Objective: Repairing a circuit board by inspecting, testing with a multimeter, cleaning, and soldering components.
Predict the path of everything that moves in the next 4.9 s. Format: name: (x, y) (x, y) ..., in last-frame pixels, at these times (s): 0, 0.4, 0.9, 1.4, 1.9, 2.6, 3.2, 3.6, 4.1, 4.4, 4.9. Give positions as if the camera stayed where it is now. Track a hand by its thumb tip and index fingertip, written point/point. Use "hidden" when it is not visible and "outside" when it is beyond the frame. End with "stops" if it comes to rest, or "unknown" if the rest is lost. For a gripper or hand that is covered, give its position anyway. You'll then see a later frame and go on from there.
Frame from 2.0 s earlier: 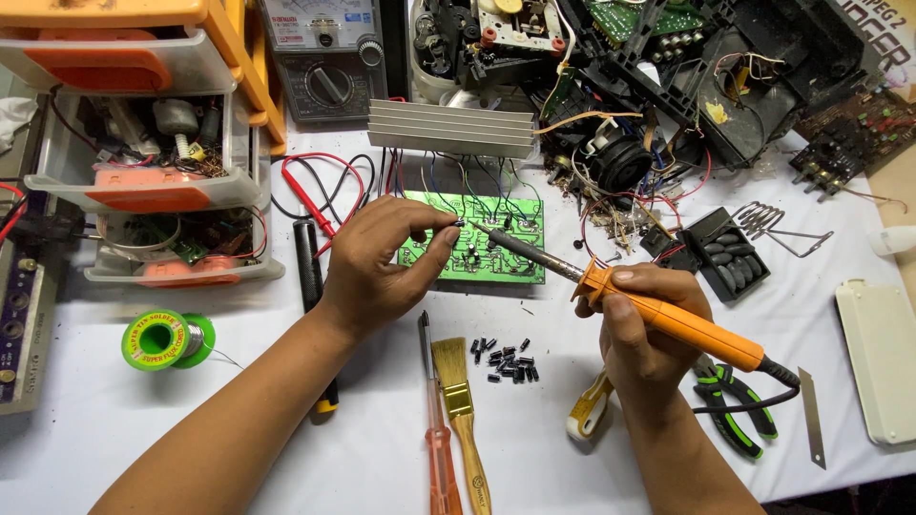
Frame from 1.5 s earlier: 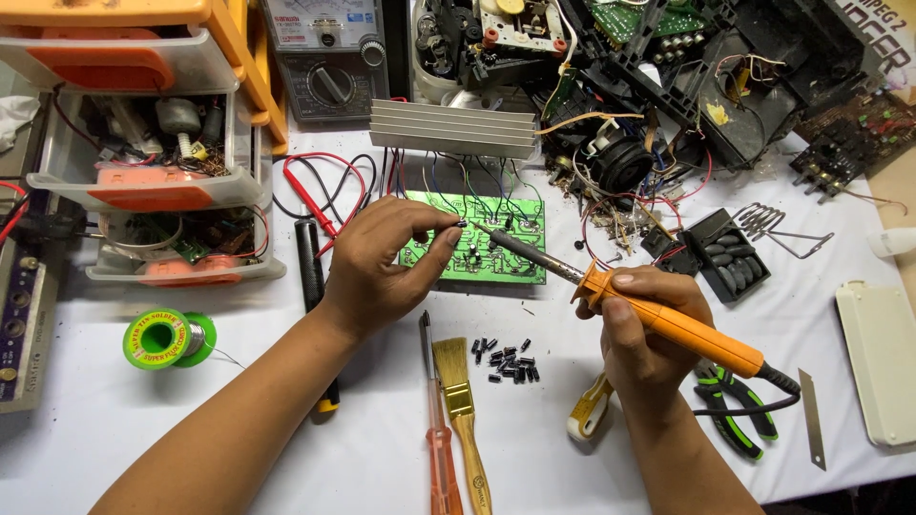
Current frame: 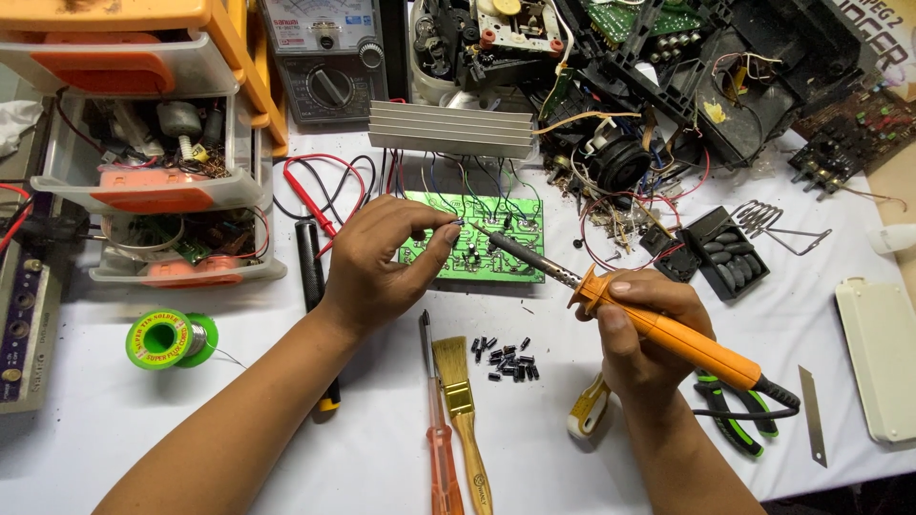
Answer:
orange soldering iron: (624, 309) (622, 309) (654, 301) outside outside (877, 267) stops
green and black needle-nose pliers: (720, 395) (720, 395) (720, 395) (720, 395) (720, 395) (720, 395) (720, 388) (732, 370) (696, 213) (604, 246) (540, 280)
left hand: (455, 222)/(457, 218) (455, 223)/(455, 223) (456, 226)/(454, 229) (448, 231)/(446, 233) (445, 227)/(444, 230) (446, 229)/(445, 226) (447, 224)/(448, 217) (456, 227)/(459, 219) (456, 236)/(459, 226) (454, 233)/(456, 226) (444, 233)/(447, 219)
right hand: (611, 307)/(622, 296) (606, 307)/(617, 297) (644, 297)/(656, 289) outside outside (841, 287)/(854, 279) (705, 405)/(733, 373) (720, 383)/(746, 359) (692, 246)/(673, 216) (570, 271)/(596, 212) (529, 303)/(521, 250)

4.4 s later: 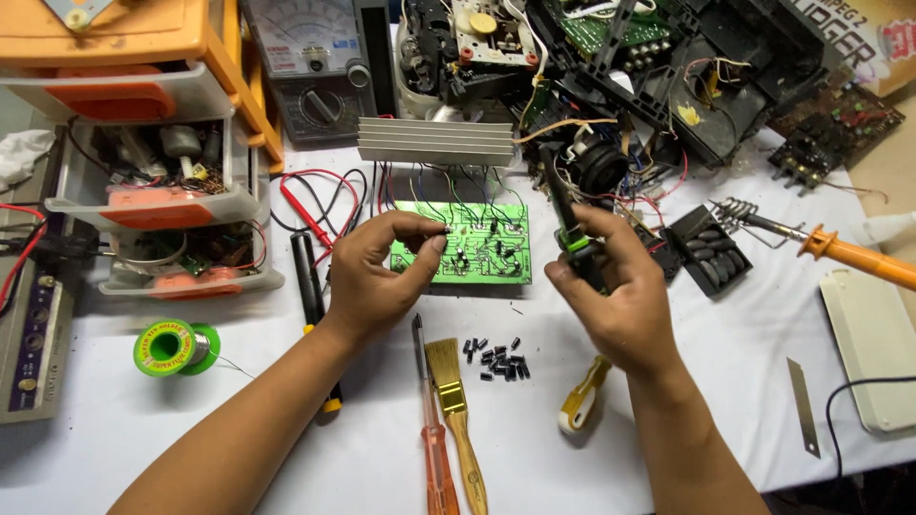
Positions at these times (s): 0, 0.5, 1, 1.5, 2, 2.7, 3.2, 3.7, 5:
green and black needle-nose pliers: (575, 240) (514, 272) (503, 284) (503, 285) (505, 284) (527, 274) (531, 278) (523, 281) (534, 273)
small black capacitor: (447, 232) (432, 225) (437, 224) (438, 224) (438, 227) (440, 225) (444, 230) (446, 234) (457, 252)
left hand: (440, 236)/(442, 228) (429, 235)/(432, 222) (435, 235)/(435, 222) (437, 237)/(437, 223) (438, 239)/(438, 225) (436, 234)/(440, 221) (438, 235)/(450, 229) (440, 241)/(448, 231) (450, 250)/(459, 242)
right hand: (551, 267)/(573, 211) (512, 298)/(502, 249) (509, 304)/(494, 256) (509, 301)/(497, 253) (514, 298)/(503, 247) (543, 280)/(534, 238) (549, 280)/(533, 243) (545, 283)/(527, 247) (553, 267)/(543, 250)

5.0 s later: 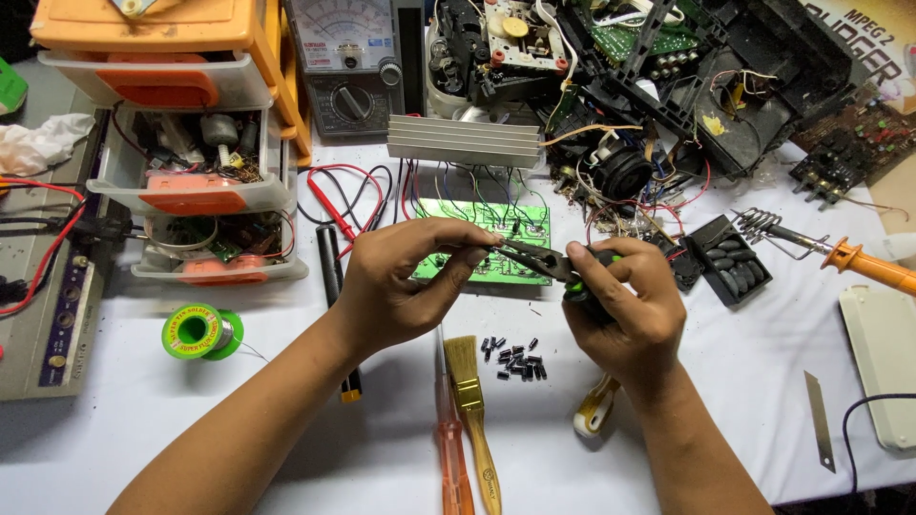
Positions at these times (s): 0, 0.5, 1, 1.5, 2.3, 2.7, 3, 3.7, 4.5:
green and black needle-nose pliers: (567, 270) (577, 274) (580, 271) (582, 272) (576, 272) (584, 270) (588, 272) (589, 276) (745, 336)
small black capacitor: (490, 248) (490, 254) (491, 252) (493, 253) (490, 253) (489, 247) (492, 249) (495, 253) (470, 235)
left hand: (481, 246)/(492, 238) (475, 247)/(495, 254) (477, 252)/(490, 255) (478, 253)/(492, 252) (473, 248)/(492, 254) (474, 247)/(488, 248) (475, 248)/(488, 249) (482, 254)/(494, 252) (463, 238)/(468, 234)
right hand: (577, 269)/(569, 250) (600, 267)/(582, 261) (602, 263)/(581, 259) (608, 264)/(585, 266) (601, 260)/(578, 258) (601, 263)/(584, 257) (601, 264)/(584, 261) (602, 267)/(586, 264) (711, 339)/(746, 297)

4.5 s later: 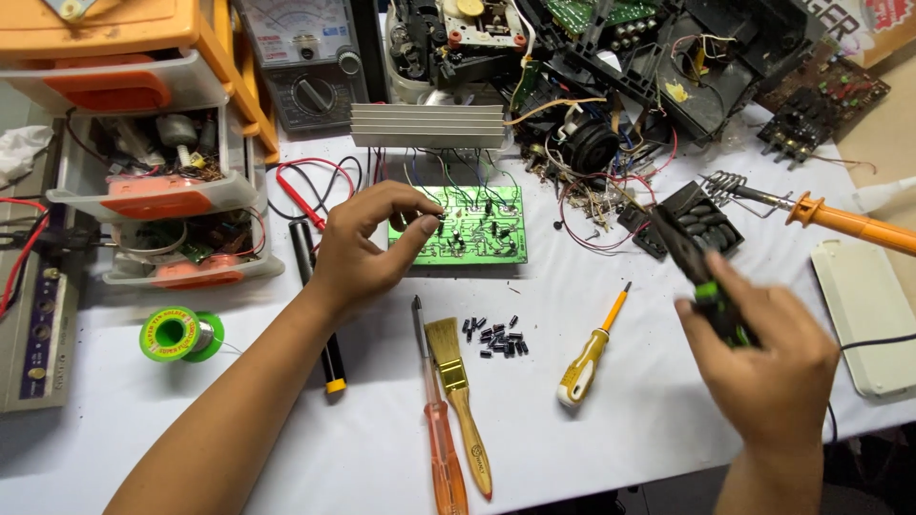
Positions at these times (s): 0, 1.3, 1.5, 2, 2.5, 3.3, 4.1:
orange soldering iron: (833, 219) (833, 219) (831, 220) (878, 229) (913, 166) (714, 279) (642, 298)
green and black needle-nose pliers: (707, 290) (710, 355) stops
small black capacitor: (439, 216) (436, 218) (439, 219) (438, 221) (414, 191) hidden hidden
left hand: (433, 219)/(438, 215) (429, 223)/(435, 212) (431, 225)/(437, 217) (431, 229)/(432, 218) (408, 200)/(408, 186) (473, 241)/(482, 240) (467, 238)/(475, 245)
right hand: (684, 300)/(713, 257) (910, 248)/(890, 243) (879, 216)/(861, 214) (915, 223)/(889, 222) outside (718, 279)/(712, 272) (640, 298)/(645, 293)

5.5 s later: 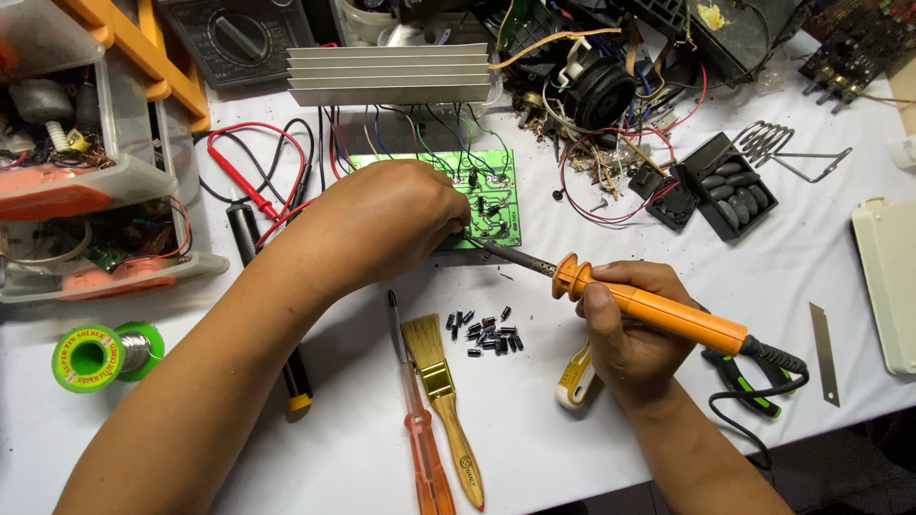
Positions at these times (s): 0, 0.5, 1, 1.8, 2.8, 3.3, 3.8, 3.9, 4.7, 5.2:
orange soldering iron: (613, 293) (609, 292) (610, 293) (599, 314) (599, 313) (599, 316) stops
right hand: (600, 283)/(603, 276) (596, 284)/(597, 274) (593, 283)/(596, 276) (584, 300)/(595, 294) (587, 298)/(598, 295) (585, 302)/(595, 296) (581, 305)/(589, 300) stops

